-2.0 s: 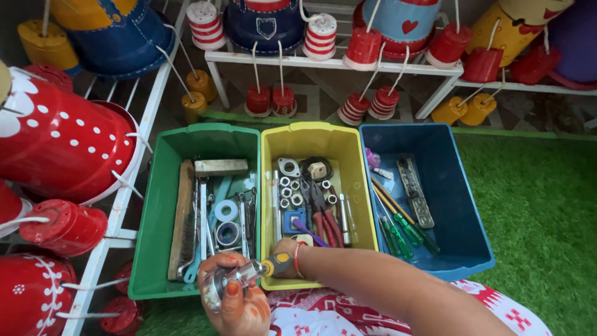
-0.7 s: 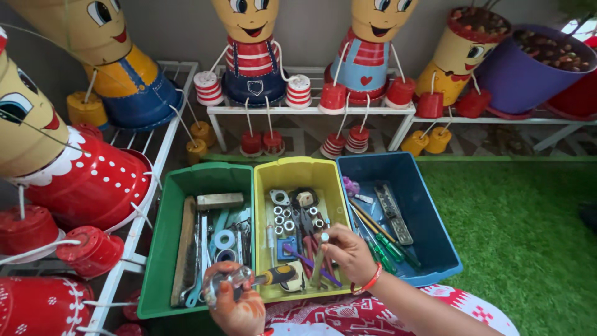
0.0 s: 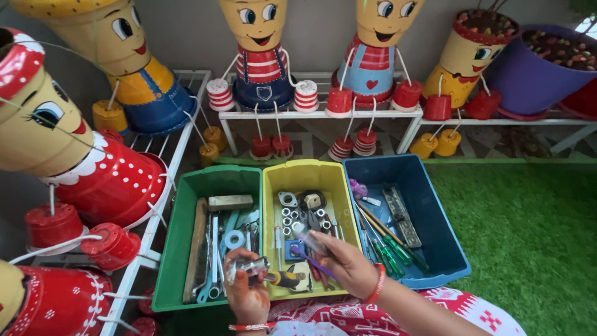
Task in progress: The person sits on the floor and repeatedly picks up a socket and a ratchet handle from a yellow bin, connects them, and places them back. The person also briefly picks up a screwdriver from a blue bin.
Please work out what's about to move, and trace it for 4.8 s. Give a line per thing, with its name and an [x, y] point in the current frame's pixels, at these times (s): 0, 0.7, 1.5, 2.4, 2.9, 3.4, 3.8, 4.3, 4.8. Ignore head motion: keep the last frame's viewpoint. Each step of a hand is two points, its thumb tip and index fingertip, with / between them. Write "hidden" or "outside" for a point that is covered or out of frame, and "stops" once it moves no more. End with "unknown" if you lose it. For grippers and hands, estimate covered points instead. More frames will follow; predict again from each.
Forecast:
ratchet with yellow and grey grip: [265, 275] [269, 275] [271, 272] [238, 272] [234, 276] [244, 274] [245, 275] [248, 273] [252, 271]
long chrome extension bar: [315, 245] [353, 250] [370, 263] [346, 257] [275, 243] [273, 228] stops
chrome socket: [259, 265] [266, 265] [273, 261] [202, 272] [181, 264] [199, 256] [200, 256] [205, 254] [213, 250]
left hand: [239, 272]/[246, 255] [253, 266]/[260, 254] [267, 260]/[264, 254] [172, 287]/[194, 266] [155, 275]/[180, 274] [176, 265]/[197, 267] [178, 265]/[198, 265] [184, 261]/[204, 263] [192, 258]/[211, 260]
right hand: [325, 264]/[313, 237] [354, 269]/[326, 250] [354, 280]/[329, 256] [332, 256]/[319, 233] [281, 242]/[275, 229] [281, 243]/[275, 228] [295, 239]/[288, 231] [298, 234]/[295, 232] [326, 198]/[325, 194]

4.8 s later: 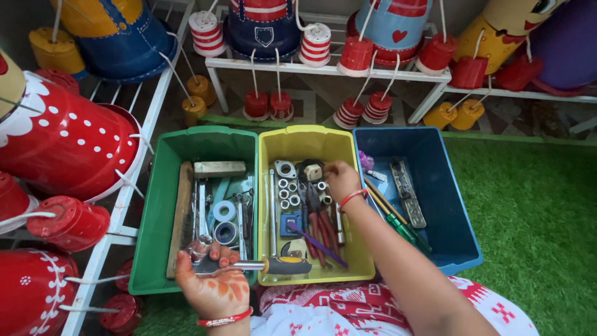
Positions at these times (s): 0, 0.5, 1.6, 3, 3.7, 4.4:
ratchet with yellow and grey grip: [250, 266] [252, 265] [256, 279] [315, 280] stops
short chrome extension bar: [339, 224] hidden [333, 238] [332, 271] [341, 278] [337, 277]
chrome socket: [203, 243] [219, 241] [222, 242] [289, 262] [301, 267] [304, 269]
left hand: [178, 254]/[200, 254] [196, 253]/[209, 248] [201, 250]/[212, 246] [278, 262]/[280, 247] [300, 268]/[296, 252] [307, 268]/[301, 256]
right hand: [328, 174]/[328, 170] [325, 204]/[324, 196] [333, 232]/[338, 225] [341, 276]/[328, 251] [357, 287]/[340, 259] [336, 276]/[332, 270]

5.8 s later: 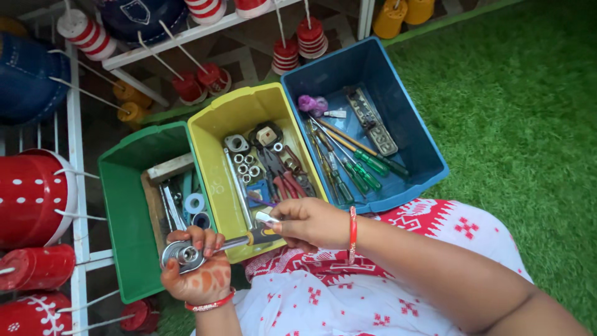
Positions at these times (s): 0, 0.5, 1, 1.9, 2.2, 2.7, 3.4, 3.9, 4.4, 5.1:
ratchet with yellow and grey grip: [227, 245] [228, 232] [281, 167] [288, 157] stops
short chrome extension bar: [270, 220] [260, 228] hidden hidden hidden hidden hidden hidden hidden hidden
chrome socket: [188, 254] [223, 232] hidden hidden hidden [238, 193] [226, 218] [229, 218] [234, 220] [217, 241]
chrome ratchet with pinkish handle: hidden hidden hidden hidden hidden [246, 176] [249, 223] [254, 226] [256, 231] [255, 236]
left hand: [167, 264]/[184, 241] [209, 238]/[216, 210] [175, 212]/[184, 198] [170, 209]/[179, 197] [179, 207]/[188, 196] [231, 198]/[233, 187] [226, 216]/[232, 207] [239, 207]/[240, 211] [245, 210]/[245, 212] [244, 224]/[230, 226]
right hand: [274, 232]/[270, 229] [255, 237]/[258, 229] [278, 166]/[282, 162] [262, 170]/[261, 156] [252, 170]/[255, 161] [246, 194]/[251, 196] [270, 230]/[254, 215] [267, 239]/[259, 224] [263, 242]/[254, 228] [261, 242]/[260, 230]

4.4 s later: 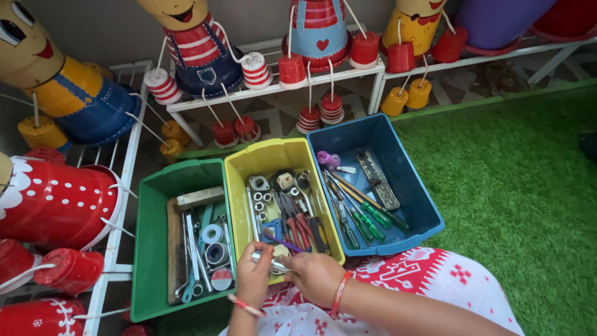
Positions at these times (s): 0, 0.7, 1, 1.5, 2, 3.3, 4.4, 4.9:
chrome socket: [258, 257] [250, 269] [291, 299] [273, 318] [255, 278] hidden [273, 244] [262, 254]
chrome ratchet with pinkish handle: [280, 267] [281, 269] [282, 271] [282, 273] [283, 276] [315, 202] [287, 251] [280, 259]
left hand: [270, 248]/[269, 250] [276, 255]/[263, 255] [316, 294]/[299, 289] [288, 335]/[289, 323] [280, 266]/[268, 267] [274, 250]/[271, 252] [279, 241]/[280, 237] [269, 244]/[268, 244]
right hand: [288, 276]/[281, 262] [284, 277]/[285, 266] [287, 300]/[279, 294] [287, 321]/[272, 309] [277, 283]/[278, 279] [311, 227]/[312, 227] [287, 261]/[282, 259] [281, 267]/[288, 267]

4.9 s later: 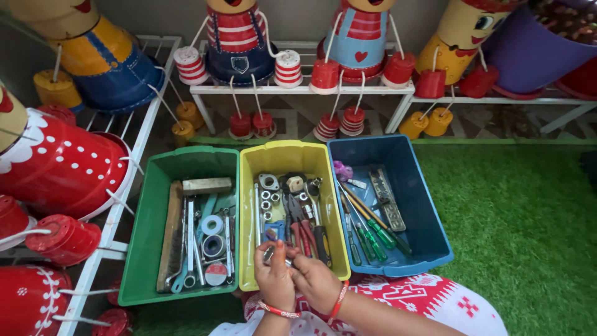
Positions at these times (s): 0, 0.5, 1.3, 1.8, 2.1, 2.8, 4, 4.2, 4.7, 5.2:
chrome socket: [270, 254] [219, 254] hidden hidden hidden hidden [271, 227] [271, 226] hidden hidden
chrome ratchet with pinkish handle: [287, 263] [292, 241] [298, 209] hidden hidden hidden hidden hidden hidden hidden
left hand: [278, 245]/[276, 245] [231, 242]/[222, 242] [226, 231]/[234, 224] [217, 228]/[223, 220] [217, 228]/[224, 220] [221, 227]/[229, 221] [260, 223]/[267, 227] [259, 222]/[269, 225] [237, 220]/[237, 217] [235, 223]/[236, 219]
right hand: [289, 271]/[294, 272] [289, 275]/[301, 271] [294, 222]/[298, 208] [280, 212]/[281, 204] [293, 193]/[293, 188] [306, 203]/[305, 201] [269, 246]/[270, 225] [276, 233]/[273, 217] [306, 209]/[306, 203] [302, 199]/[304, 198]

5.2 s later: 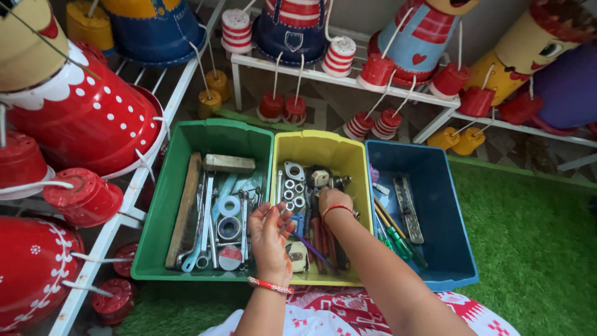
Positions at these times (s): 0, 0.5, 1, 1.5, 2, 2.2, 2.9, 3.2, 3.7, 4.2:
short chrome extension bar: hidden [358, 238] [387, 235] [392, 223] [386, 217] [386, 217] [364, 282] [366, 316] [349, 323] [344, 326]
chrome socket: hidden hidden hidden hidden hidden hidden [297, 269] [305, 291] [311, 285] [307, 292]
left hand: [272, 210]/[270, 206] [271, 212]/[270, 209] [282, 217]/[282, 215] [290, 194]/[287, 194] [297, 192]/[289, 191] [298, 196]/[290, 196] [286, 252]/[295, 256] [302, 266]/[304, 270] [317, 269]/[316, 277] [319, 282]/[314, 283]
right hand: [327, 196]/[328, 194] [354, 249]/[355, 241] [386, 236]/[377, 225] [392, 231]/[383, 217] [389, 231]/[380, 216] [385, 229]/[381, 215] [370, 298]/[363, 273] [375, 331]/[374, 312] outside/[362, 326] outside/[355, 327]

